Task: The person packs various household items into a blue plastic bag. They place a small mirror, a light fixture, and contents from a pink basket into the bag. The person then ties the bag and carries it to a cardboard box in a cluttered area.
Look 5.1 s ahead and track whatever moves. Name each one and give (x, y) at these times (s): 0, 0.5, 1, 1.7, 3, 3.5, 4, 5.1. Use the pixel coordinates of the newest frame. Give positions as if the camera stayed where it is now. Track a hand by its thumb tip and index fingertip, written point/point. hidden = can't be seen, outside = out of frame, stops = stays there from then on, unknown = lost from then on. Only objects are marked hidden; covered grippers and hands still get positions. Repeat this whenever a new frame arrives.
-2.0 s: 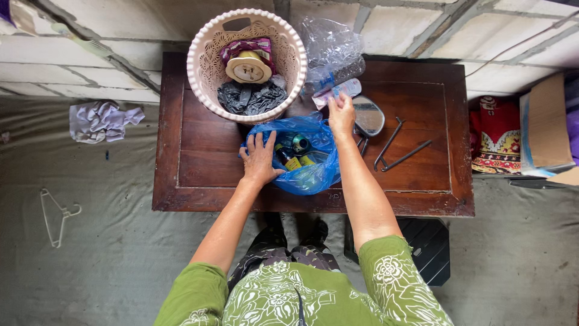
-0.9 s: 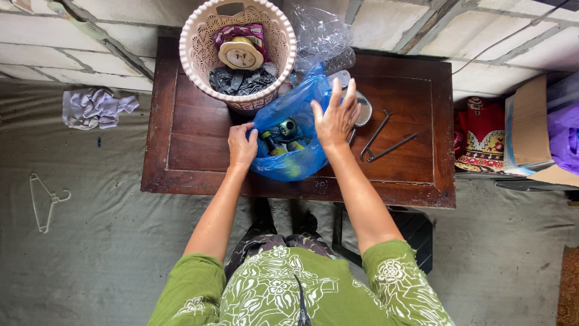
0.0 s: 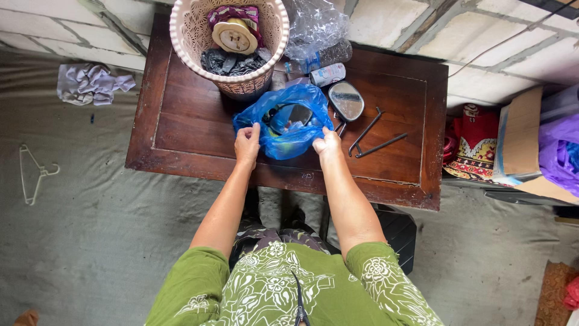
blue plastic bag: (286, 122) (286, 124) (282, 119) (285, 124) (286, 119) (286, 119) (289, 129) (266, 125)
small black-framed mirror: (346, 101) (346, 101) (346, 101) (345, 97) (356, 94) (364, 74) (290, 88) (262, 109)
left hand: (257, 126)/(254, 132) (247, 122)/(249, 116) (265, 120)/(269, 112) (289, 106)/(288, 89) (349, 90)/(339, 77) (325, 84)/(323, 72) (254, 104)/(251, 96) (229, 95)/(234, 96)
right hand: (324, 123)/(320, 116) (325, 130)/(332, 121) (300, 116)/(305, 100) (343, 119)/(352, 115) (367, 98)/(370, 93) (378, 80)/(385, 70) (305, 88)/(304, 71) (300, 110)/(313, 105)

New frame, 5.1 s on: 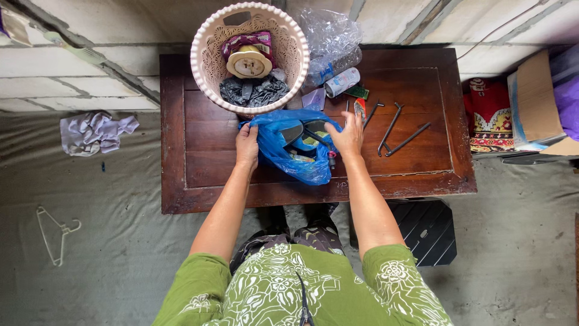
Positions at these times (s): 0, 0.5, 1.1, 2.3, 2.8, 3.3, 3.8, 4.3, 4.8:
blue plastic bag: (294, 145) (302, 139) (311, 136) (319, 145) (323, 139) (327, 137) stops
green circuit board: (356, 91) (356, 91) (356, 91) (356, 91) (356, 91) (356, 91) (358, 92) (367, 67) (329, 108)
left hand: (255, 124)/(260, 123) (257, 123)/(262, 124) (270, 122)/(265, 119) (285, 120)/(280, 106) (345, 104)/(347, 90) (349, 99)/(342, 85) (344, 96)/(336, 83) (340, 93)/(334, 77) (296, 108)/(303, 95)
right hand: (328, 124)/(341, 117) (353, 101)/(352, 104) (349, 131)/(348, 132) (356, 152)/(347, 142) (375, 113)/(379, 107) (364, 95)/(371, 77) (362, 90)/(363, 88) (379, 80)/(380, 79) (349, 112)/(348, 109)

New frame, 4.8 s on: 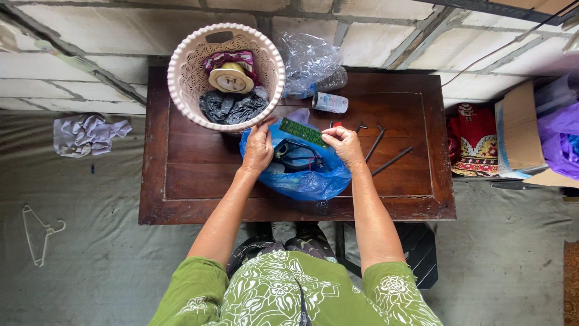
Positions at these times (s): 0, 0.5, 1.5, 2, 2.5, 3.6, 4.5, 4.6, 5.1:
blue plastic bag: (300, 163) (288, 163) (294, 166) (294, 166) (294, 166) (294, 166) (294, 166) (294, 166) (301, 164)
pink plastic basket: (226, 78) (226, 78) (252, 82) (225, 75) stops
green circuit board: (304, 132) (292, 160) stops
cream round light fixture: (231, 80) (231, 80) (249, 76) (259, 73) (262, 90) (277, 110) (292, 120) (293, 120) (301, 140)
left hand: (268, 131)/(275, 119) (232, 134)/(229, 136) (213, 111)/(184, 77) (221, 87)/(180, 63) (243, 101)/(237, 82) (251, 112)/(259, 104) (266, 119)/(273, 109) (267, 120)/(273, 110) (262, 157)/(257, 145)
right hand: (323, 137)/(323, 134) (301, 128)/(305, 121) (258, 72)/(258, 68) (281, 65)/(284, 65) (266, 93)/(278, 78) (271, 114)/(294, 91) (294, 127)/(291, 121) (303, 127)/(299, 120) (314, 141)/(314, 134)

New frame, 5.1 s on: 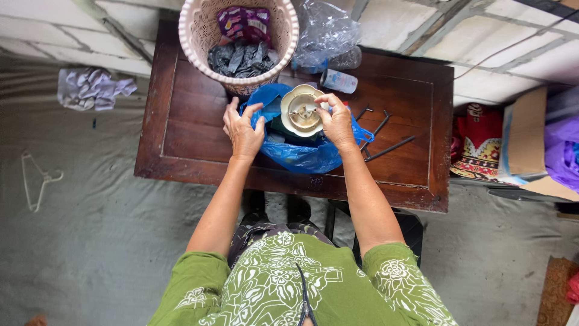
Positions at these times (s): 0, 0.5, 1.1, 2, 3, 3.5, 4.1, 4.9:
blue plastic bag: (300, 134) (295, 131) (286, 133) stops
pink plastic basket: (239, 38) (239, 38) (239, 38) (251, 34) (281, 39) (285, 42) (298, 37) (311, 21)
cream round light fixture: (304, 110) (282, 142) stops
left hand: (263, 120)/(259, 106) (253, 121)/(253, 109) (237, 123)/(235, 112) (215, 55)/(198, 28) (258, 6)/outside (252, 26)/(245, 18) (231, 25)/(242, 28) (241, 11)/(253, 6)
right hand: (317, 109)/(317, 102) (311, 114)/(317, 98) (318, 102)/(320, 102) (285, 56)/(306, 23) (313, 63)/(324, 48) (315, 71)/(317, 69) (363, 59)/(347, 57) (363, 65)/(350, 66)

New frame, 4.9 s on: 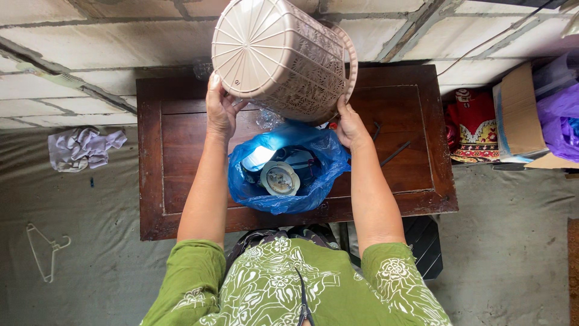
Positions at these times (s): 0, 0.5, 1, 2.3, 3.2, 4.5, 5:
pink plastic basket: (285, 59) (268, 71) (252, 75) (239, 75) (233, 72) (234, 88) (228, 84)
white crumpled paper: hidden hidden hidden (284, 89) (309, 93) (290, 86) (290, 86)
white and red plastic bag: hidden hidden hidden hidden (217, 80) (214, 99) (214, 107)
left hand: (214, 77)/(225, 65) (198, 82)/(193, 77) (212, 94)/(185, 66) (265, 86)/(234, 61) (204, 110)/(185, 73) (200, 117)/(189, 83) (192, 112)/(180, 76)
right hand: (345, 95)/(332, 94) (327, 98)/(320, 99) (301, 118)/(300, 107) (295, 106)/(308, 81) (326, 100)/(333, 99) (225, 113)/(218, 63) (223, 110)/(220, 93)

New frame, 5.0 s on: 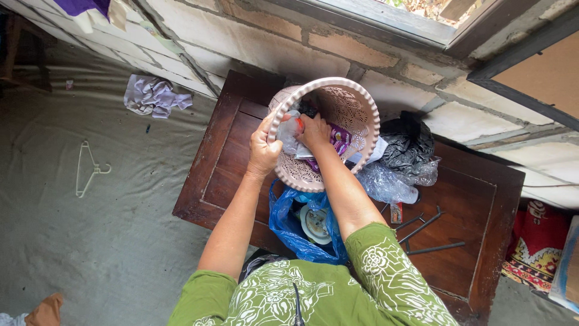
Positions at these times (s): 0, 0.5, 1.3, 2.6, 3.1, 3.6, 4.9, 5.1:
pink plastic basket: (323, 134) (321, 132) (329, 136) (332, 141) (321, 132) (316, 128) (320, 133) (320, 136)
purple detergent pouch: (333, 143) (333, 143) (333, 143) (316, 140) (379, 138) (385, 143) (397, 150) (397, 150)
white and red plastic bag: (290, 131) (307, 123) (397, 144) (393, 151) hidden hidden hidden hidden
green cord bundle: hidden hidden (299, 160) (299, 160) (299, 160) (299, 160) (281, 135) (280, 137)
left hand: (276, 142)/(281, 108) (276, 141)/(282, 111) (284, 147)/(288, 116) (286, 150)/(295, 124) (278, 145)/(284, 118) (271, 146)/(274, 118) (272, 152)/(275, 125) (272, 154)/(276, 127)
right hand: (296, 135)/(300, 119) (320, 128)/(321, 123) (396, 170)/(399, 163) (341, 141)/(340, 136) (410, 155)/(417, 143) (381, 182)/(378, 162) (284, 147)/(285, 120) (283, 147)/(286, 136)

